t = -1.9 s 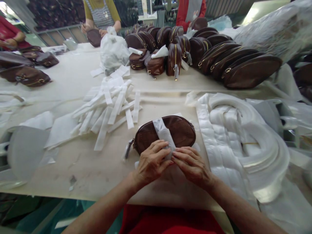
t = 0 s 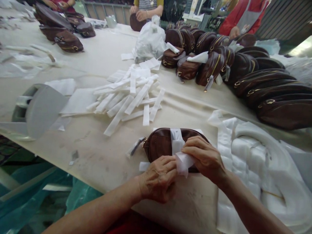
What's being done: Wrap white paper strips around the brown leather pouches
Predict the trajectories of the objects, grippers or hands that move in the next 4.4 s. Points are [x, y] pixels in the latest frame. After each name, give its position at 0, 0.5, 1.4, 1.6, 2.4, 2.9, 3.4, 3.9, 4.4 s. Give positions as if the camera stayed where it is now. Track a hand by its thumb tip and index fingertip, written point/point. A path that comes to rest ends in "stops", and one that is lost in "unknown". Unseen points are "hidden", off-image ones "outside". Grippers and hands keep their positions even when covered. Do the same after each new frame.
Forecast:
long white paper strip: [181, 156] [178, 145] [182, 150] [182, 152] [180, 151] [182, 153] [179, 149] [179, 148] [178, 147]
left hand: [174, 182]/[177, 180] [181, 166]/[181, 166] [177, 158]/[182, 155] [176, 157]/[181, 154] [176, 155]/[178, 152] [179, 157]/[180, 153] [177, 160]/[181, 154] [179, 162]/[181, 155] [179, 161]/[180, 157]
right hand: [188, 150]/[181, 155] [178, 143]/[178, 146] [229, 146]/[230, 142] outside outside outside [249, 188]/[244, 191] [178, 134]/[178, 139] [174, 131]/[175, 127]

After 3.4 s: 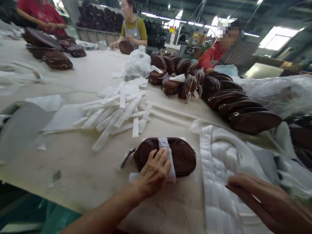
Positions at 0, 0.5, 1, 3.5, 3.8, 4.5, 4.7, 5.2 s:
brown leather pouch: [254, 122] [254, 122] [254, 122] [276, 134] outside [177, 198] [176, 181] [162, 181]
right hand: [220, 181]/[218, 185] [166, 143]/[167, 148] [163, 140]/[164, 137] [293, 135]/[282, 134] outside [185, 185]/[179, 184] [182, 194]/[173, 195] [177, 185]/[174, 174]

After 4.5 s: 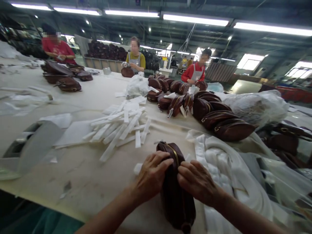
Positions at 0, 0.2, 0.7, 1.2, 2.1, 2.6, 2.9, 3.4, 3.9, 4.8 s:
brown leather pouch: [175, 187] [174, 172] [164, 176] [161, 176] [171, 179] [169, 176] [171, 172] [172, 175] [154, 172] [166, 177]
short white paper strip: [145, 131] [145, 131] [145, 131] [145, 131] [145, 131] [145, 131] [145, 131] [145, 131] [146, 130] [158, 158]
left hand: [165, 166]/[173, 161] [170, 180]/[177, 173] [156, 179]/[163, 173] [161, 174]/[160, 162] [169, 174]/[172, 168] [166, 177]/[164, 171] [169, 169]/[164, 159] [172, 172]/[173, 161] [171, 165]/[170, 162] [168, 178]/[169, 174]
right hand: [181, 177]/[177, 179] [179, 182]/[173, 186] [176, 179]/[172, 170] [174, 174]/[169, 172] [178, 179]/[172, 164] [183, 183]/[181, 175] [180, 170]/[182, 158] [176, 157]/[176, 160] [149, 130]/[144, 132] [173, 163]/[170, 164]

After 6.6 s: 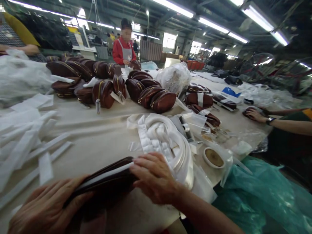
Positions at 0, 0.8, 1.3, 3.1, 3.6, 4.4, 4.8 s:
brown leather pouch: [95, 192] [86, 198] [82, 204] [95, 198] [91, 186] [106, 179] [97, 184]
short white paper strip: [105, 176] [100, 179] [93, 183] [104, 184] hidden hidden hidden
long white paper strip: hidden [120, 127] [126, 124] [10, 211] [3, 165] [90, 156] [81, 158]
left hand: [81, 194]/[87, 179] [88, 191]/[89, 179] [90, 189]/[86, 183] [93, 195]/[91, 184] [23, 178]/[55, 162] [104, 158]/[98, 163] [103, 158]/[95, 164]
right hand: [137, 186]/[130, 171] [148, 155]/[152, 153] [136, 127]/[137, 128] [91, 176]/[99, 175] [105, 183]/[102, 174] [114, 209]/[108, 191] [105, 195]/[89, 205]

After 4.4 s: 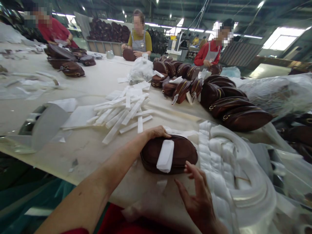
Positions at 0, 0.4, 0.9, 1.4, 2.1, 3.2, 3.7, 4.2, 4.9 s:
long white paper strip: [179, 133] [176, 131] [173, 131] [173, 131] stops
left hand: [174, 139]/[167, 140] [174, 139]/[166, 139] [173, 139]/[167, 139] [173, 140]/[167, 139] [173, 138]/[167, 140] [172, 138]/[166, 140] [171, 132]/[165, 136] [170, 127]/[167, 131] [168, 123]/[168, 127]
right hand: [178, 180]/[180, 165] [178, 166]/[171, 163] [166, 194]/[157, 184] [172, 195]/[161, 187] [175, 182]/[171, 178] [166, 154]/[170, 158] [164, 153]/[166, 155] stops

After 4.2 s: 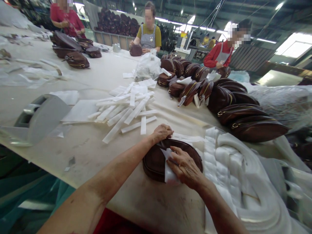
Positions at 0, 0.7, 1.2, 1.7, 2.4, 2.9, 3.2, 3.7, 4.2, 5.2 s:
long white paper strip: [181, 136] [179, 136] [177, 142] [175, 148] [172, 151] [172, 151] [172, 154] [175, 161] [176, 162] hidden
left hand: [175, 131]/[171, 135] [174, 127]/[174, 132] [173, 147]/[173, 152] [171, 150]/[172, 155] [174, 161]/[171, 162] [173, 163]/[173, 164] [171, 165]/[170, 166] [175, 175]/[176, 164] [165, 171]/[178, 167] unknown
right hand: [168, 161]/[167, 162] [168, 162]/[168, 164] [170, 163]/[169, 166] [170, 163]/[167, 164] [177, 164]/[171, 166] [175, 166]/[172, 168] [174, 167]/[172, 168] [179, 227]/[178, 230] [204, 211]/[197, 193] outside

